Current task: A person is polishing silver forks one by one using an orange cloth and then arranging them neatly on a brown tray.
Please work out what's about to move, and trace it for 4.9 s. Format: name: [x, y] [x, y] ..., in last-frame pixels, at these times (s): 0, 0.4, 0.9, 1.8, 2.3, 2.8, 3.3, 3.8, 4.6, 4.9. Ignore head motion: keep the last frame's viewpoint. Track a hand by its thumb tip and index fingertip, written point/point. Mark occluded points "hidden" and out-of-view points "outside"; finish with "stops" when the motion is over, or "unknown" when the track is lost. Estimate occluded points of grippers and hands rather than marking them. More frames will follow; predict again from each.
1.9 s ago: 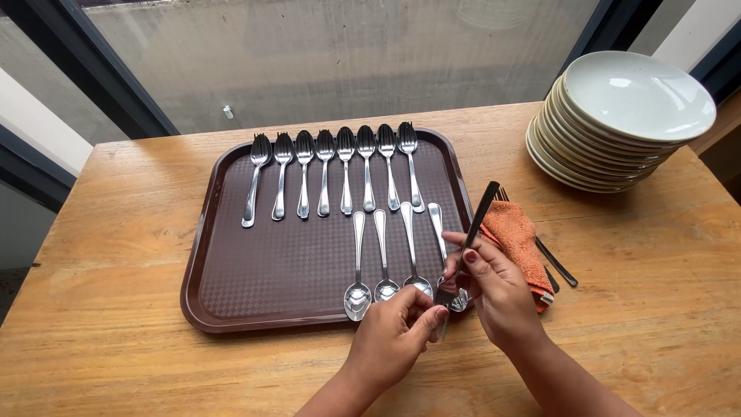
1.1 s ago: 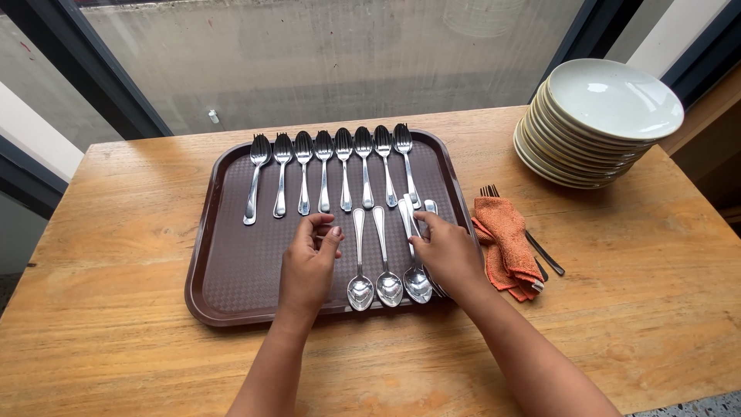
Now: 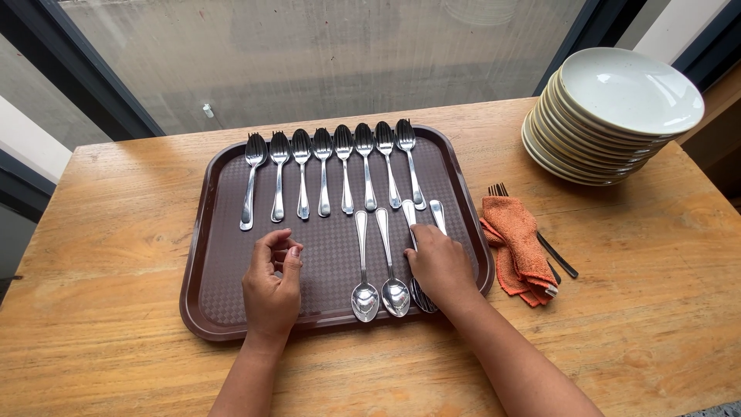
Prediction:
silver fork: [415, 249] [414, 249] [437, 250] stops
silver fork: [540, 237] [540, 237] [535, 230] [525, 215] [425, 230] [439, 247] [447, 254] [450, 268] stops
orange cloth: [516, 247] [516, 247] [516, 247] [516, 247] [508, 245] [479, 231] [456, 262] [467, 241] [471, 240] [475, 240]
left hand: [290, 249]/[289, 234] [290, 250]/[290, 234] [314, 258]/[313, 243] [434, 276]/[442, 270] [416, 270]/[428, 269] [426, 277]/[438, 270] [434, 285]/[431, 295] [438, 290]/[437, 295] [442, 291]/[444, 295] [445, 291]/[446, 300]
right hand: [411, 253]/[414, 231] [411, 253]/[413, 230] [518, 206]/[515, 193] [517, 221]/[523, 214] [494, 251]/[517, 221] [503, 235]/[491, 218] [475, 261]/[447, 250] [504, 246]/[469, 231] [503, 242]/[472, 233] [509, 243]/[480, 232]

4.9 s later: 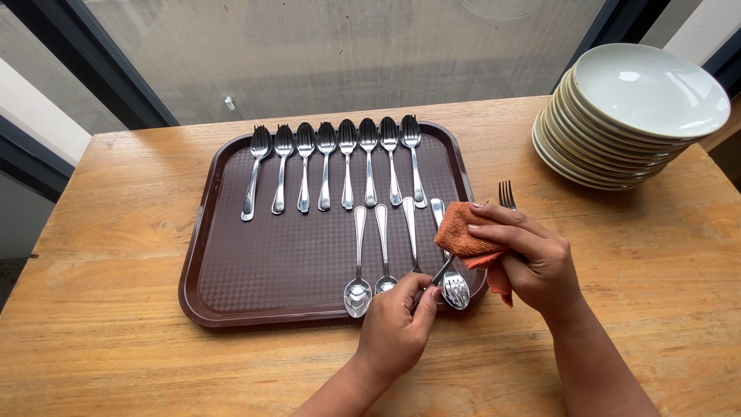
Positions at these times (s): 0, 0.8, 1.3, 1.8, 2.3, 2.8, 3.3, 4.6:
orange cloth: [469, 240] [467, 237] [450, 275] [463, 245] [456, 265] [462, 246] [458, 255] [465, 244]
left hand: [436, 290]/[437, 299] [435, 293]/[433, 289] [427, 287]/[422, 303] [425, 280]/[433, 294] [425, 292]/[430, 297] [431, 294]/[429, 291] [435, 294]/[432, 286] [428, 285]/[428, 298]
right hand: [504, 244]/[474, 232] [502, 239]/[473, 224] [474, 269]/[445, 264] [494, 245]/[467, 239] [481, 262]/[453, 257] [494, 249]/[463, 238] [486, 257]/[458, 247] [497, 245]/[467, 240]

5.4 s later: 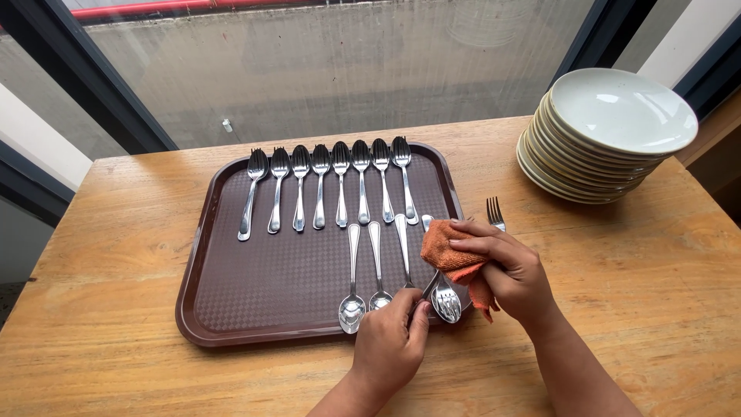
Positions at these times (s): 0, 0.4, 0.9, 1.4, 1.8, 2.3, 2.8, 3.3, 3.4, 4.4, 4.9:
silver fork: [433, 281] [428, 276] [434, 278] [435, 283] [431, 284] [433, 287] [430, 285] [426, 280] [431, 286] [412, 261] [431, 280]
orange cloth: [454, 255] [451, 271] [457, 253] [458, 260] [450, 284] [449, 265] [454, 267] [440, 278] [448, 259] [510, 232] [459, 245]
left hand: [425, 308]/[423, 305] [424, 296]/[424, 312] [423, 299]/[439, 293] [428, 309]/[435, 294] [425, 313]/[436, 299] [423, 307]/[429, 299] [424, 299]/[435, 305] [423, 302]/[421, 317] [425, 306]/[432, 305] [406, 287]/[413, 285] [418, 304]/[431, 305]
right hand: [484, 257]/[455, 248] [478, 272]/[449, 264] [486, 255]/[458, 246] [486, 265]/[458, 254] [477, 281]/[447, 275] [477, 264]/[450, 257] [483, 267]/[453, 260] [471, 276]/[441, 271] [477, 260]/[455, 252] [517, 232]/[521, 205] [489, 256]/[460, 231]

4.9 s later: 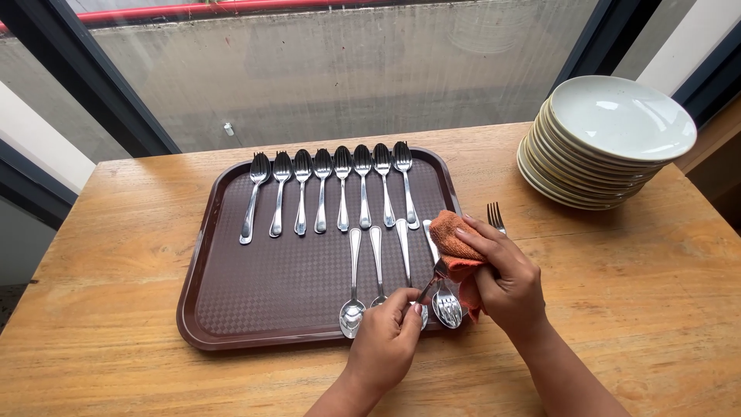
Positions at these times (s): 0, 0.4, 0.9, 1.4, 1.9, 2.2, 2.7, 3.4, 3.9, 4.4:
orange cloth: [459, 249] [455, 252] [446, 257] [447, 274] [455, 254] [455, 259] [446, 261] [452, 259] [438, 280] [435, 276]
left hand: [418, 309]/[431, 309] [415, 307]/[425, 306] [416, 307]/[424, 305] [411, 305]/[421, 298] [418, 309]/[424, 303] [417, 309]/[419, 298] [414, 306]/[418, 296] [418, 307]/[420, 297] [417, 305]/[415, 313] [415, 304]/[419, 314]
right hand: [489, 261]/[460, 236] [484, 263]/[456, 239] [478, 265]/[451, 249] [473, 277]/[446, 266] [483, 262]/[456, 243] [483, 264]/[457, 249] [477, 266]/[452, 253] [480, 264]/[456, 248] [467, 279]/[442, 275] [461, 275]/[437, 267]

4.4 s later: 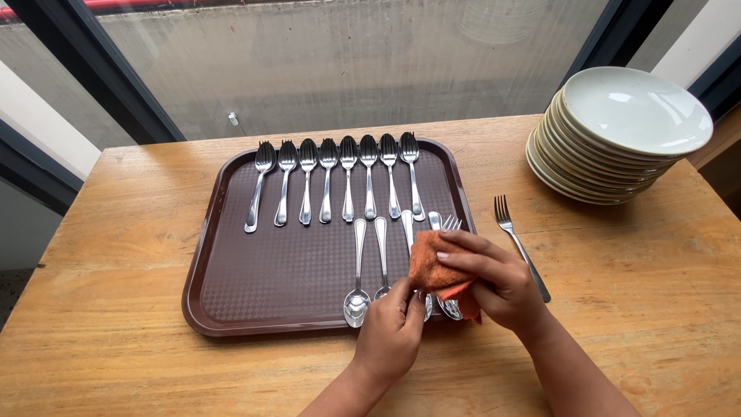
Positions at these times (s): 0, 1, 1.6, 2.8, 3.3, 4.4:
silver fork: [425, 272] [429, 275] [434, 279] stops
orange cloth: [440, 268] [448, 262] [457, 254] [462, 257] [458, 258] [470, 250]
left hand: [419, 296]/[422, 306] [419, 302]/[429, 299] [429, 302]/[432, 279] [426, 303]/[432, 293] [424, 302]/[432, 304] [424, 307]/[427, 299]
right hand: [466, 267]/[442, 259] [474, 265]/[454, 252] [481, 256]/[461, 239] [488, 258]/[465, 244] [485, 264]/[462, 251] [497, 258]/[474, 240]

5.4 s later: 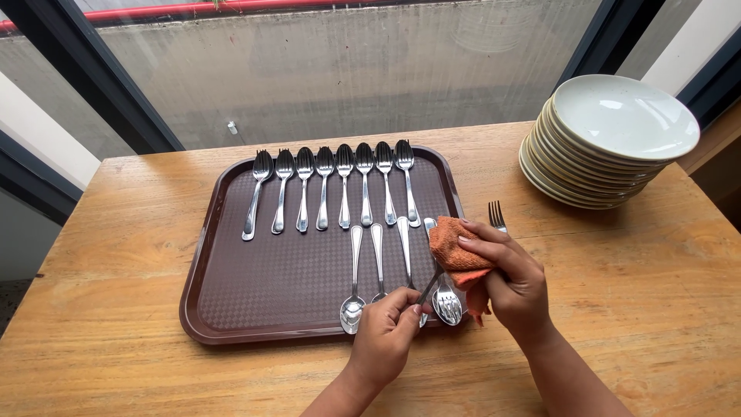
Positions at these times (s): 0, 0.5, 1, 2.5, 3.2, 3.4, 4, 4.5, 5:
silver fork: [433, 281] [419, 279] [421, 273] [433, 288] [426, 281] [417, 263] [427, 274] [416, 257] [442, 323]
orange cloth: [461, 254] [426, 284] [434, 273] [464, 257] [445, 258] [496, 231] [508, 245] stops
left hand: [418, 307]/[427, 315] [407, 309]/[406, 318] [415, 299]/[416, 314] [426, 309]/[428, 302] [420, 300]/[430, 303] [408, 291]/[421, 292] [414, 295]/[431, 297] [386, 277]/[406, 261] [444, 328]/[440, 346]
right hand: [489, 263]/[463, 245] [445, 293]/[430, 281] [464, 272]/[440, 265] [495, 264]/[469, 247] [475, 263]/[450, 250] [528, 242]/[504, 210] [452, 263]/[440, 244] [456, 273]/[444, 259] [455, 275]/[433, 273]

